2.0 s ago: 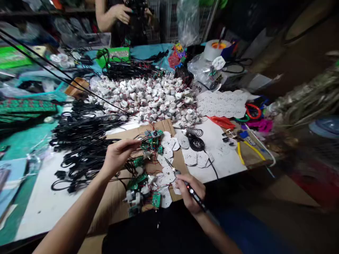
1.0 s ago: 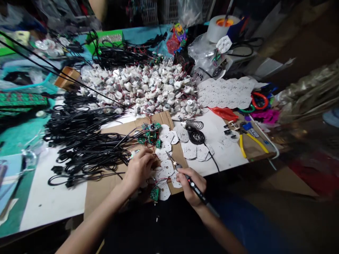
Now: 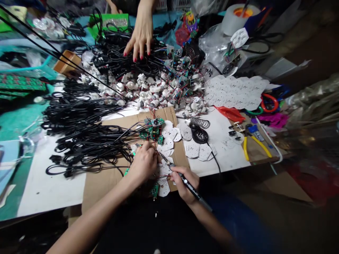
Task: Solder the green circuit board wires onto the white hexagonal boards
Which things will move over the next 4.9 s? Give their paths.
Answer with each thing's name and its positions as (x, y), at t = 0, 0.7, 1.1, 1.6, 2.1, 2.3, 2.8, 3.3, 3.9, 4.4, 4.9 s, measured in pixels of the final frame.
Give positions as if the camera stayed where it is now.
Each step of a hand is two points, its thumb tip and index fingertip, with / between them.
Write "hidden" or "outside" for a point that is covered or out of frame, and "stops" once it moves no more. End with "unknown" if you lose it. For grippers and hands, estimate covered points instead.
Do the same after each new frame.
soldering iron: (188, 184) (190, 182) (188, 184) (193, 183) (188, 183) (187, 184) (190, 183) (203, 182) (186, 176) (197, 177) (218, 167)
white hexagonal board: hidden hidden hidden hidden hidden hidden hidden (159, 162) (152, 159) (154, 159) (158, 156)
left hand: (153, 153)/(154, 158) (154, 153)/(155, 157) (153, 153)/(155, 158) (154, 153)/(155, 157) (153, 153)/(154, 157) (153, 153)/(154, 157) (154, 153)/(154, 157) (151, 165)/(150, 169) (151, 153)/(148, 156) (158, 148)/(144, 154) unknown
right hand: (175, 172)/(171, 169) (178, 172)/(173, 168) (176, 173)/(172, 170) (181, 172)/(176, 169) (176, 172)/(172, 169) (176, 173)/(171, 170) (178, 173)/(173, 170) (195, 174)/(189, 169) (178, 165)/(174, 159) (187, 164)/(184, 159) (210, 154)/(206, 147)

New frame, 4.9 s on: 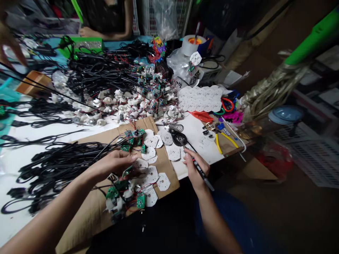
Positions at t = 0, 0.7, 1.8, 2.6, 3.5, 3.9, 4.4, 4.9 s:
soldering iron: (196, 164) (189, 162) (166, 174) (161, 172) (168, 184) (165, 185) (171, 181) (171, 180)
right hand: (188, 154)/(184, 148) (182, 151)/(178, 147) (160, 169)/(157, 160) (155, 165)/(152, 155) (159, 176)/(153, 169) (158, 177)/(151, 171) (163, 172)/(157, 168) (163, 171)/(157, 166)

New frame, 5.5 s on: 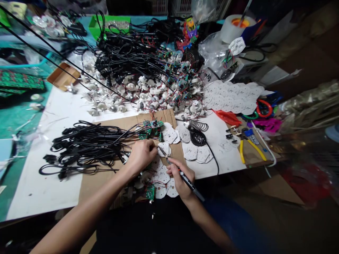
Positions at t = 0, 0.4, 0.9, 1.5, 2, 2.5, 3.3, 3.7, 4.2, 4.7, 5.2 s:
soldering iron: (183, 176) (181, 176) (187, 178) (191, 179) (191, 177) (190, 177) (191, 178) (190, 178) (190, 178) (190, 177) (186, 176)
green circuit board with wires: hidden hidden hidden (136, 151) (136, 151) (136, 151) (136, 151) (136, 151) (136, 152) (142, 154) (146, 157)
left hand: (153, 148)/(154, 152) (153, 148)/(154, 152) (153, 148)/(153, 152) (155, 94)/(157, 90) (148, 94)/(147, 98) (138, 133)/(136, 128) (115, 135)/(119, 133) (120, 143)/(133, 144) (125, 142)/(132, 145) (154, 148)/(154, 146) (154, 146)/(155, 147)
right hand: (173, 164)/(168, 159) (173, 165)/(168, 160) (179, 168)/(173, 162) (184, 167)/(178, 161) (184, 166)/(178, 161) (183, 166)/(176, 160) (182, 166)/(177, 160) (181, 166)/(177, 161) (181, 166)/(176, 160) (182, 166)/(176, 160) (177, 165)/(172, 159)

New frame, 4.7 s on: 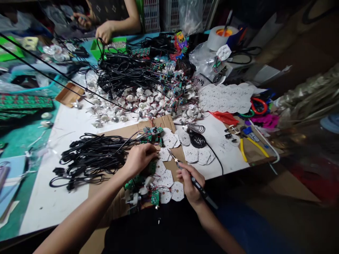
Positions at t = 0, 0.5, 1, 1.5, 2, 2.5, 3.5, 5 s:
soldering iron: (193, 180) (189, 179) (189, 179) (187, 176) (184, 175) (182, 179) (184, 178) (196, 182)
green circuit board with wires: (144, 161) (149, 163) (154, 164) (153, 164) (154, 165) (154, 165) (154, 164) (153, 171)
left hand: (156, 154)/(156, 151) (156, 152)/(157, 153) (155, 151)/(156, 154) (154, 150)/(157, 151) (154, 149)/(156, 153) (154, 149)/(156, 152) (154, 149)/(156, 152) (156, 159)/(158, 160)
right hand: (184, 169)/(178, 163) (179, 168)/(174, 163) (178, 168)/(173, 163) (177, 166)/(171, 162) (174, 165)/(169, 161) (172, 169)/(167, 163) (174, 168)/(169, 163) (187, 170)/(181, 164)

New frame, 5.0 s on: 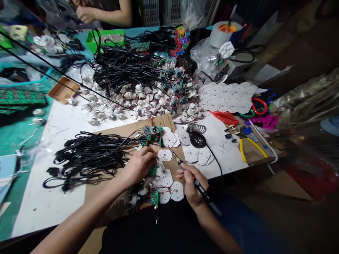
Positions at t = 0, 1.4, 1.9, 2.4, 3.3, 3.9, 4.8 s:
soldering iron: (196, 183) (197, 181) (195, 180) (197, 179) (212, 168) (211, 171) (193, 183)
green circuit board with wires: (152, 171) (149, 178) (149, 178) (149, 178) (149, 178) (149, 178) hidden
bunch of black cables with green circuit boards: (96, 155) (96, 155) (93, 148) (92, 151) stops
left hand: (155, 159)/(157, 160) (143, 156)/(138, 161) (133, 139)/(134, 126) (147, 136)/(146, 138) (161, 148)/(161, 148) (157, 152)/(156, 154) (156, 153)/(155, 157)
right hand: (186, 171)/(181, 164) (188, 170)/(183, 164) (186, 167)/(180, 162) (187, 167)/(181, 161) (205, 154)/(201, 149) (203, 157)/(200, 151) (185, 172)/(180, 167)

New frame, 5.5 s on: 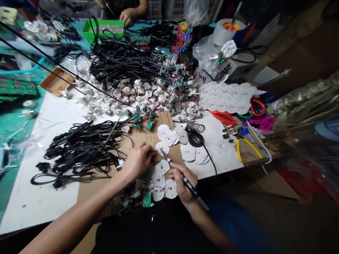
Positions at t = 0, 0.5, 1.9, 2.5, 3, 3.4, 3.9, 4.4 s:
left hand: (152, 151)/(152, 154) (152, 153)/(152, 155) (152, 153)/(151, 155) (152, 153)/(151, 156) (152, 153)/(152, 157) (152, 153)/(152, 156) (141, 140)/(139, 144) (126, 129)/(126, 131)

